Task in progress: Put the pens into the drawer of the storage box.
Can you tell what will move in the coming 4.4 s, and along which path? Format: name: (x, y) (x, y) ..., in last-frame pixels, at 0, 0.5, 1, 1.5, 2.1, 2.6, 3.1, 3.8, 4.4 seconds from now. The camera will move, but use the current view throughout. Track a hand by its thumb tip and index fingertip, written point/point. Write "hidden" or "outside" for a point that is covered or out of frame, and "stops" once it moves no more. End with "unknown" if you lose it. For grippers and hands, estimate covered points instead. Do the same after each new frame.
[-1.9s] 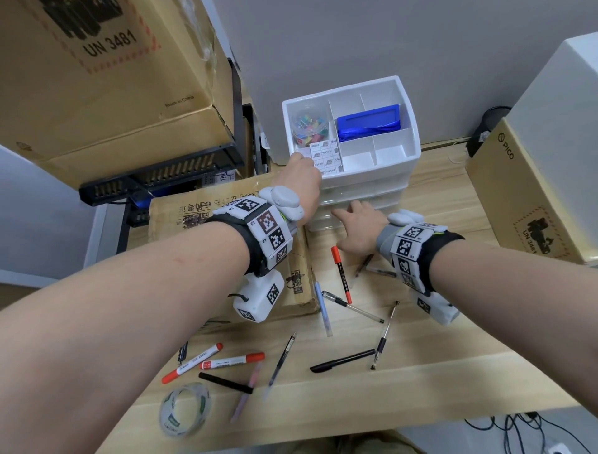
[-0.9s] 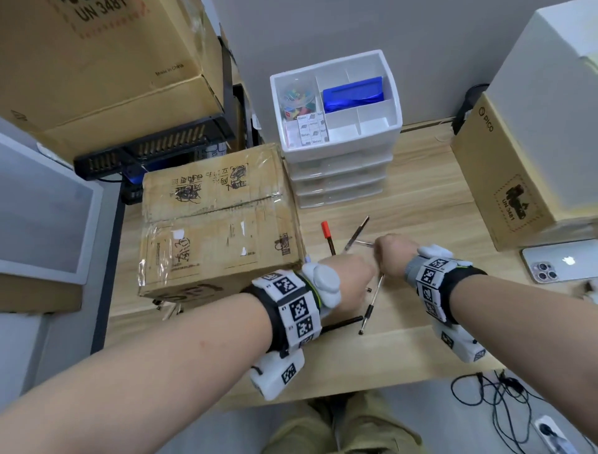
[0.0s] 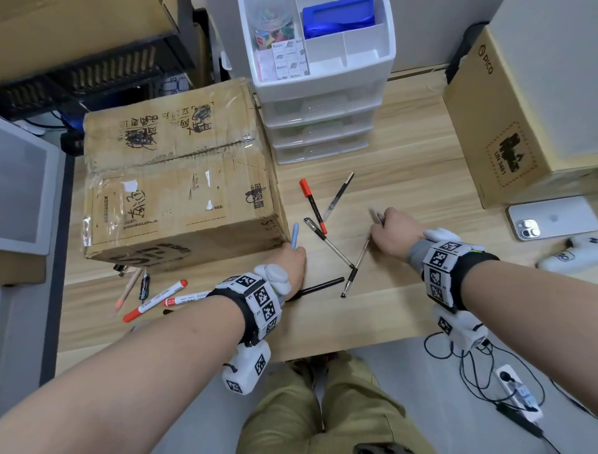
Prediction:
black pen with red cap: (313, 205) (313, 205) (313, 205) (313, 205) (313, 205) (311, 200) (325, 207) (354, 187) (351, 200)
light blue pen: (295, 238) (313, 252) (321, 274) (318, 278) (333, 241) (339, 227) (335, 227) (345, 203) (348, 186)
black capped pen: (318, 287) (318, 287) (324, 284) (319, 272) (332, 233) (337, 218) (334, 218) hidden hidden
clear gel pen with black clip: (329, 242) (329, 242) (329, 242) (314, 239) (341, 180) (341, 190) (352, 186) (383, 199) (368, 199)
clear gel pen with dark barrel: (338, 196) (338, 196) (338, 196) (338, 196) (338, 196) (357, 184) (368, 202) (390, 201) (374, 199)
clear gel pen: (377, 217) (361, 229) (333, 223) (321, 228) hidden hidden hidden hidden hidden
left hand: (294, 265)/(293, 261) (291, 272)/(297, 254) (314, 290)/(308, 274) (302, 280)/(302, 273) (322, 246)/(316, 240) (327, 236)/(322, 228) (318, 235)/(315, 224) (343, 209)/(340, 221) (355, 189)/(356, 210)
right hand: (378, 224)/(387, 227) (362, 239)/(372, 246) (338, 231)/(340, 232) (330, 245)/(335, 241) (341, 192)/(343, 192) (346, 196)/(348, 194) (360, 198)/(361, 198) (357, 172)/(361, 190) (351, 157)/(351, 183)

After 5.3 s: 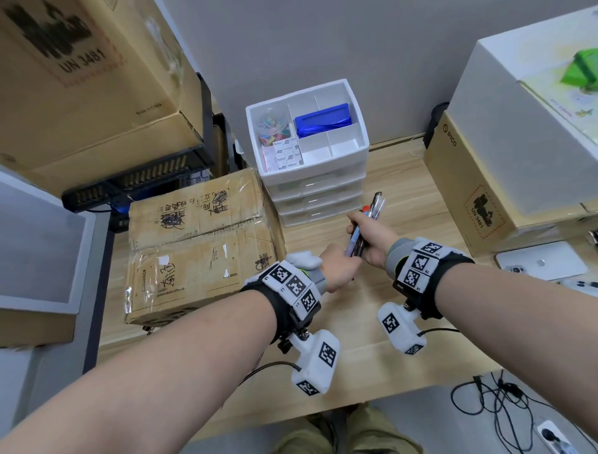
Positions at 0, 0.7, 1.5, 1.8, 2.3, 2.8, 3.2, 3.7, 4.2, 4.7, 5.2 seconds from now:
black pen with red cap: (360, 234) (347, 197) (326, 207) (335, 231) (338, 251) (379, 207) (306, 144) (305, 206) (306, 218) stops
left hand: (353, 264)/(351, 269) (327, 202)/(310, 204) (272, 174)/(260, 152) (272, 173)/(258, 158) (270, 181)/(258, 156) (274, 174)/(269, 154) (269, 179)/(263, 153) (266, 184)/(261, 156) (266, 179)/(261, 154) (267, 183)/(257, 168) (153, 209)/(147, 217)
right hand: (348, 216)/(352, 222) (339, 169)/(346, 177) (317, 194)/(324, 193) (328, 218)/(327, 214) (327, 237)/(328, 231) (368, 196)/(370, 191) (300, 157)/(303, 162) (306, 215)/(308, 209) (312, 212)/(310, 213) (305, 207)/(298, 205) (155, 231)/(151, 230)

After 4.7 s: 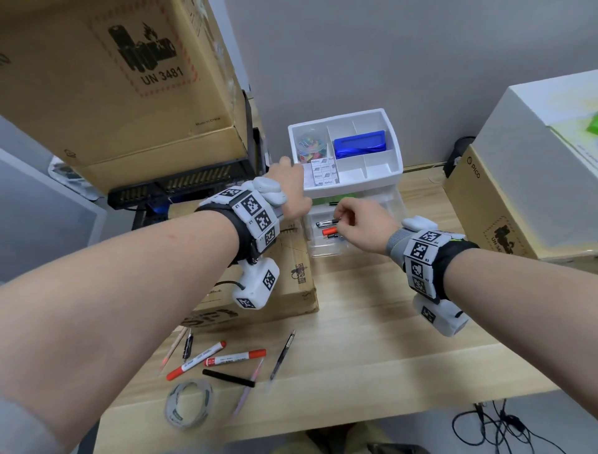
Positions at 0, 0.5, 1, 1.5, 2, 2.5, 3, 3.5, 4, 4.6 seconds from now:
white marker with red cap: (196, 360) (196, 360) (196, 360) (196, 360) (196, 360) (196, 360) (196, 360) (196, 360) (196, 360) (209, 353)
slim black pen: (229, 378) (229, 378) (229, 378) (229, 378) (245, 382) (257, 370) (282, 352) (292, 351) (274, 344) hidden
pink pen: (249, 387) (249, 387) (249, 387) (249, 387) (249, 387) (249, 387) (255, 380) (262, 374) (269, 367) (205, 372)
clear gel pen with black cap: (282, 357) (282, 357) (282, 357) (282, 357) (278, 369) (285, 367) (312, 370) (326, 370) (287, 343) (236, 344)
left hand: (307, 197)/(297, 183) (207, 214)/(200, 221) (178, 323)/(172, 331) (211, 363)/(203, 369) (231, 379)/(235, 383) (252, 369)/(248, 372) (279, 356)/(288, 352) (278, 357)/(285, 349) (261, 372)/(257, 374) (199, 372)/(184, 386)
right hand: (342, 223)/(335, 221) (214, 235)/(210, 233) (201, 356)/(206, 353) (269, 367)/(267, 367) (281, 368)/(277, 368) (286, 371)/(287, 364) (317, 368)/(316, 366) (332, 368)/(334, 366) (293, 355)/(296, 354) (237, 358)/(235, 349)

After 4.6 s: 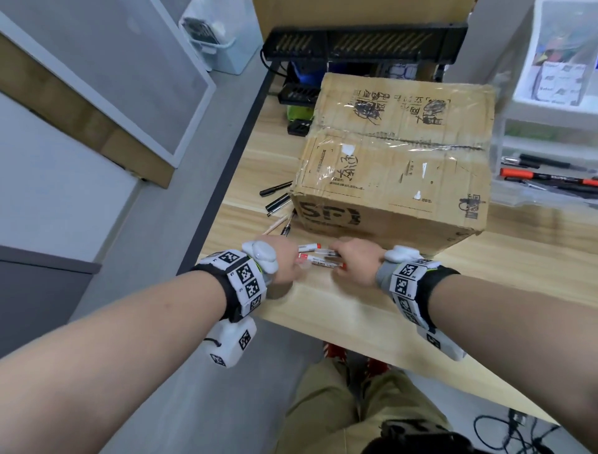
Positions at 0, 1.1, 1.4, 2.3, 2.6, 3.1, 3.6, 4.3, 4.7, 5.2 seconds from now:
white marker with red cap: (304, 248) (301, 248) (273, 223) (274, 227) (286, 221) (285, 228) (239, 219) (427, 98) (567, 137) (584, 123)
white marker with red cap: (322, 261) (314, 246) (294, 236) (300, 252) (302, 250) (311, 250) (254, 217) (525, 54) outside outside
clear gel pen with black cap: (327, 253) (303, 244) (277, 235) (285, 242) (286, 240) (299, 239) hidden hidden hidden hidden
short black pen: (287, 227) (287, 227) (287, 227) (287, 227) (285, 228) (279, 232) (246, 200) hidden hidden hidden
left hand: (299, 261)/(282, 266) (293, 255)/(284, 252) (265, 227)/(256, 230) (263, 234)/(258, 237) (279, 228)/(272, 227) (284, 240)/(271, 240) (245, 236)/(227, 238) (436, 142)/(435, 141) (586, 182)/(582, 175) (593, 183)/outside
right hand: (335, 265)/(333, 256) (325, 264)/(329, 260) (307, 249)/(314, 247) (316, 264)/(318, 263) (317, 263)/(317, 262) (325, 263)/(326, 265) (261, 233)/(277, 240) (411, 87)/(416, 106) (587, 119)/(571, 138) (596, 110)/(584, 124)

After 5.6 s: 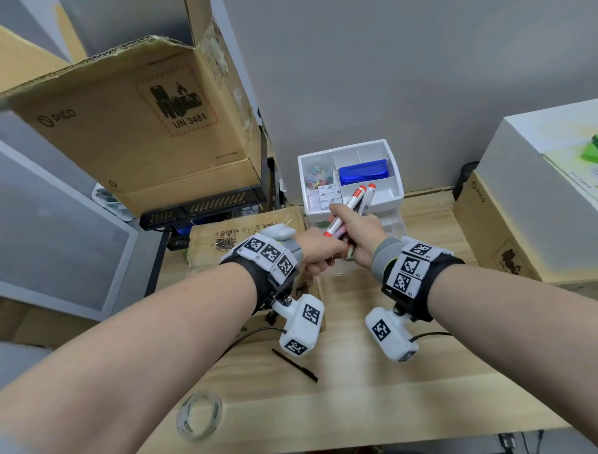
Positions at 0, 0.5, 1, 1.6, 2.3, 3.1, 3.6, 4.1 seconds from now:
white marker with red cap: (345, 211) (348, 199) (329, 238) (334, 246) hidden hidden hidden (346, 248)
white marker with red cap: (365, 203) (365, 190) (331, 250) hidden hidden hidden hidden hidden
bunch of black markers: (183, 322) (183, 322) (183, 322) (183, 322) (183, 322) (183, 322) (192, 319) (188, 337)
left hand: (342, 257)/(336, 253) (343, 250)/(343, 238) (286, 234)/(288, 234) (270, 241)/(274, 242) (149, 275)/(143, 280) (186, 342)/(181, 322) (191, 343)/(190, 343) (190, 357)/(188, 364)
right hand: (330, 208)/(333, 217) (332, 204)/(337, 205) (332, 253)/(337, 244) (345, 245)/(348, 234) (197, 250)/(198, 248) (185, 397)/(186, 394) (200, 391)/(199, 389) (208, 390)/(209, 388)

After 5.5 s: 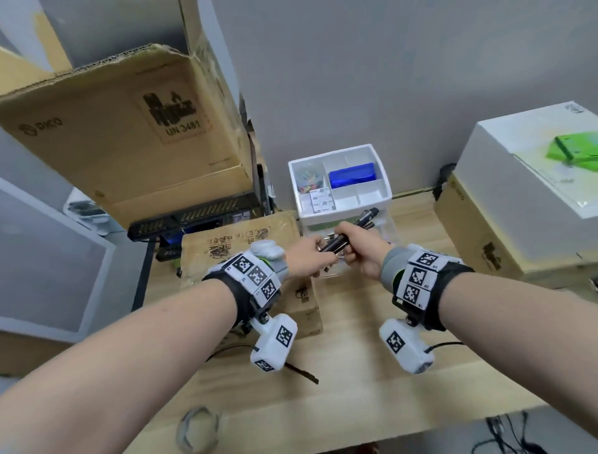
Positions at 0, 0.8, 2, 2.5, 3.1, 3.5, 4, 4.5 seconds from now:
clear plastic drawer: (360, 245) (360, 245) (354, 246) (353, 240) (347, 233) (344, 229) (340, 229) (346, 236)
left hand: (335, 258)/(330, 253) (320, 229)/(314, 209) (299, 199)/(292, 188) (298, 203)/(289, 177) (299, 201)/(287, 178) (302, 202)/(290, 180) (301, 203)/(290, 177) (300, 199)/(292, 195)
right hand: (335, 231)/(342, 235) (360, 235)/(361, 229) (357, 262)/(360, 281) (353, 254)/(354, 268) (341, 249)/(342, 250) (337, 241)/(338, 243) (337, 239)/(338, 237) (350, 262)/(349, 267)

